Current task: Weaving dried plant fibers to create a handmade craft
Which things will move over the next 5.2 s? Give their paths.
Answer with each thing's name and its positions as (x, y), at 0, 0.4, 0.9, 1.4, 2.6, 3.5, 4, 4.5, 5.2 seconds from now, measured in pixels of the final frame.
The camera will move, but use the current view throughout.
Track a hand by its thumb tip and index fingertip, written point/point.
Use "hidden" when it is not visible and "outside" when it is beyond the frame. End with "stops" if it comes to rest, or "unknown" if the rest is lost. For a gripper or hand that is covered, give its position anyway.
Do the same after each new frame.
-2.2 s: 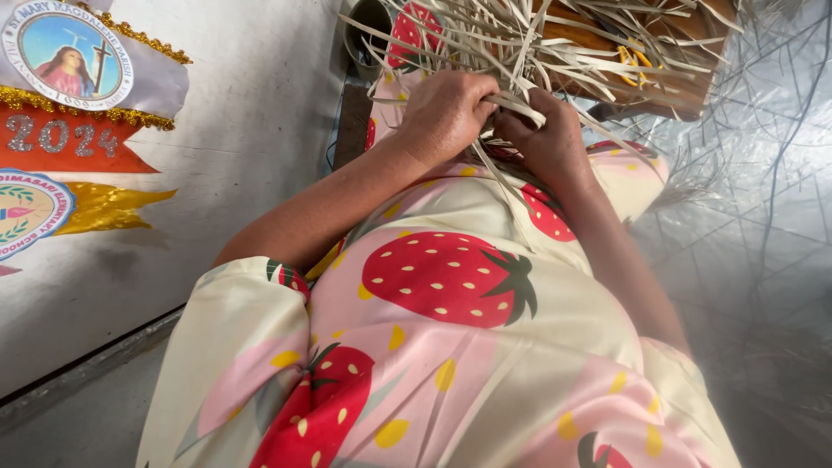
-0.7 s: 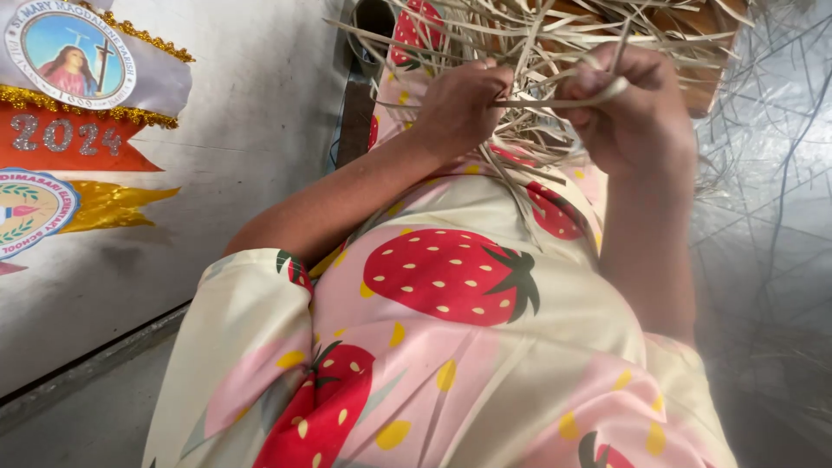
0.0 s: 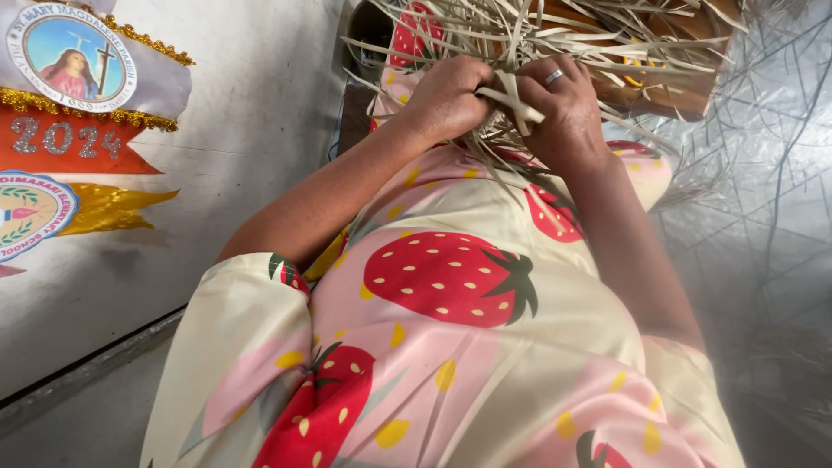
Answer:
partly woven straw craft: (504, 110) (518, 111) (505, 111) (499, 110) (524, 104) (514, 113) (505, 102) (507, 94) (503, 94)
left hand: (493, 103)/(499, 103) (497, 106)/(488, 109) (476, 98)/(456, 106) (492, 97)/(494, 96) (504, 111)/(502, 120) (494, 103)/(491, 109) (483, 114)/(487, 108) (491, 98)/(492, 100) (492, 97)/(478, 104)
right hand: (517, 97)/(508, 86) (518, 72)/(521, 59) (612, 175)/(565, 141) (495, 114)/(492, 89) (530, 117)/(536, 135) (573, 111)/(571, 99) (501, 142)/(498, 143) (492, 135)/(496, 144) (507, 139)/(503, 141)

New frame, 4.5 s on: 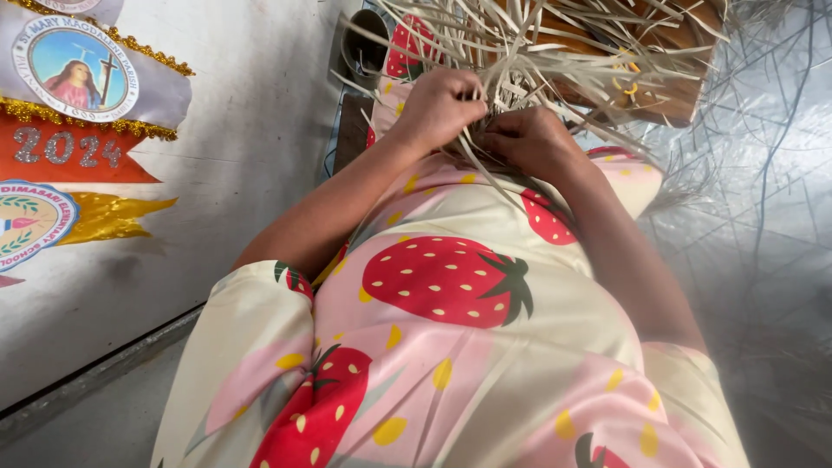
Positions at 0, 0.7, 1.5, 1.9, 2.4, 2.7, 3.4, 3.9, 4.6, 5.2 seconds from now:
partly woven straw craft: (501, 101) (496, 102) (494, 105) (485, 98) (490, 72) (507, 51) (488, 66) (473, 57) (451, 87) (500, 62)
left hand: (485, 106)/(486, 107) (486, 105)/(473, 112) (492, 116)/(486, 91) (476, 85)/(473, 77) (468, 53)/(470, 55) (485, 53)/(483, 50) (476, 90)/(463, 101) (448, 89)/(448, 91) (419, 77)/(422, 84) (487, 80)/(468, 86)
right hand: (487, 141)/(491, 150) (501, 145)/(497, 147) (507, 99)/(493, 87) (496, 101)/(490, 88) (485, 149)/(479, 104) (471, 129)/(481, 97) (517, 46)/(523, 22) (487, 54)/(490, 19) (503, 47)/(493, 53) outside

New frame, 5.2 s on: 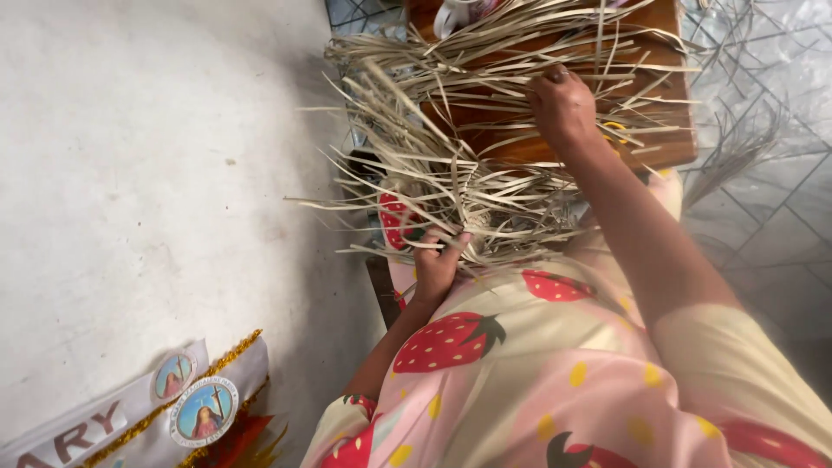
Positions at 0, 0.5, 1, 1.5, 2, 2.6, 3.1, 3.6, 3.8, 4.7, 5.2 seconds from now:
partly woven straw craft: (471, 214) (437, 224) (429, 224) (444, 216) (448, 218) (437, 218) (431, 222) (413, 226) (409, 225) (407, 228) (403, 233)
yellow-handled scissors: (615, 134) (615, 134) (615, 134) (615, 134) (615, 134) (615, 134) (615, 134) (615, 134) (615, 134) (610, 152) (550, 163)
left hand: (466, 237)/(453, 246) (435, 267)/(433, 264) (432, 271)/(427, 269) (435, 262)/(419, 249) (436, 257)/(422, 246) (427, 252)/(419, 244) (418, 252)/(419, 262) (400, 278)/(389, 268) (396, 274)/(384, 266) (382, 271)/(384, 271) (381, 270)/(384, 264)
right hand: (526, 89)/(528, 87) (565, 28)/(568, 33) (454, 83)/(439, 66) (492, 57)/(479, 50) (476, 98)/(476, 93) (611, 30)/(635, 34) (661, 23)/(666, 27) (577, 64)/(581, 35) (597, 118)/(606, 127) (619, 160)/(618, 154) (558, 177)/(559, 169)

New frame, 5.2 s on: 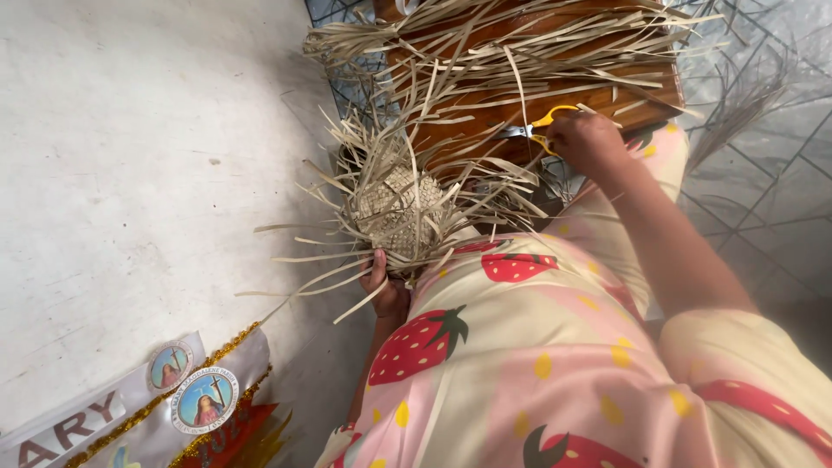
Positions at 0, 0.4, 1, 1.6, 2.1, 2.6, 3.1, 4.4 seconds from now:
loose pile of dried leaf strips: (539, 72) (539, 72) (549, 70) (532, 86) (533, 82) (533, 82) (533, 82) (542, 89)
left hand: (379, 253)/(382, 247) (379, 255)/(383, 250) (393, 253)/(397, 256) (401, 251)/(407, 263) (403, 257)/(388, 249) (398, 250)/(399, 254) (399, 253)/(384, 245) (395, 243)/(395, 249)
right hand: (552, 144)/(554, 136) (514, 121)/(521, 114) (529, 110)/(523, 64) (499, 41)/(490, 37) (548, 63)/(516, 38) (511, 30)/(506, 29) (538, 31)/(542, 31) (493, 74)/(483, 59)

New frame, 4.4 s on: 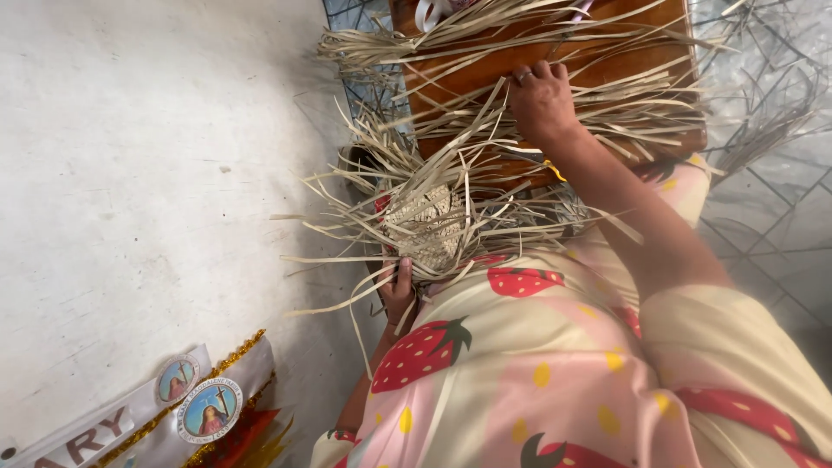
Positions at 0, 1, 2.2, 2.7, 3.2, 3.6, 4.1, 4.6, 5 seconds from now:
partly woven straw craft: (424, 224) (425, 227) (431, 225) (426, 225) (446, 221) (499, 223) (495, 233) (498, 220) (502, 225)
single dried leaf strip: hidden (559, 41) (542, 46) hidden hidden hidden hidden hidden hidden
left hand: (406, 262)/(406, 267) (407, 263)/(401, 285) (410, 264)/(389, 246) (410, 264)/(417, 258) (442, 230)/(439, 234) (486, 206)/(485, 222) (505, 217)/(499, 226) (501, 206)/(479, 228) (503, 222)/(487, 222)
right hand: (515, 97)/(506, 79) (576, 54)/(559, 42) (455, 76)/(449, 65) unknown

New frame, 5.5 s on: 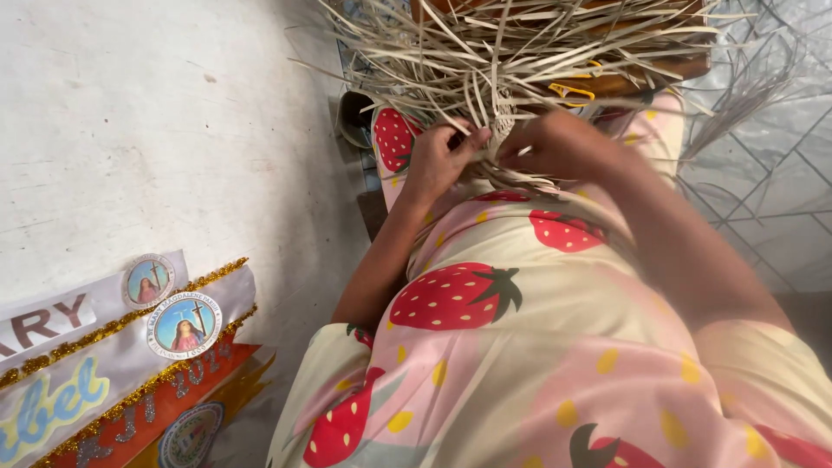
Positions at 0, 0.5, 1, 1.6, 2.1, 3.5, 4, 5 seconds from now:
partly woven straw craft: (498, 127) (490, 134) (493, 137) (485, 123) (486, 126) (466, 131) (472, 134) (504, 121)
single dried leaf strip: (572, 110) (499, 84) (510, 97) (518, 139) (473, 156) (440, 157) (472, 167) (583, 74)
left hand: (487, 134)/(479, 140) (459, 149)/(461, 146) (460, 150)/(461, 147) (488, 178)/(490, 153) (433, 146)/(444, 141) (384, 115)/(401, 118) (379, 169)/(381, 162) (489, 125)/(485, 137)
right hand: (505, 163)/(498, 158) (498, 115)/(462, 92) (487, 132)/(457, 111) (589, 85)/(581, 97) (526, 161)/(523, 151) (495, 203)/(486, 201) (507, 154)/(499, 165) (650, 86)/(662, 79)

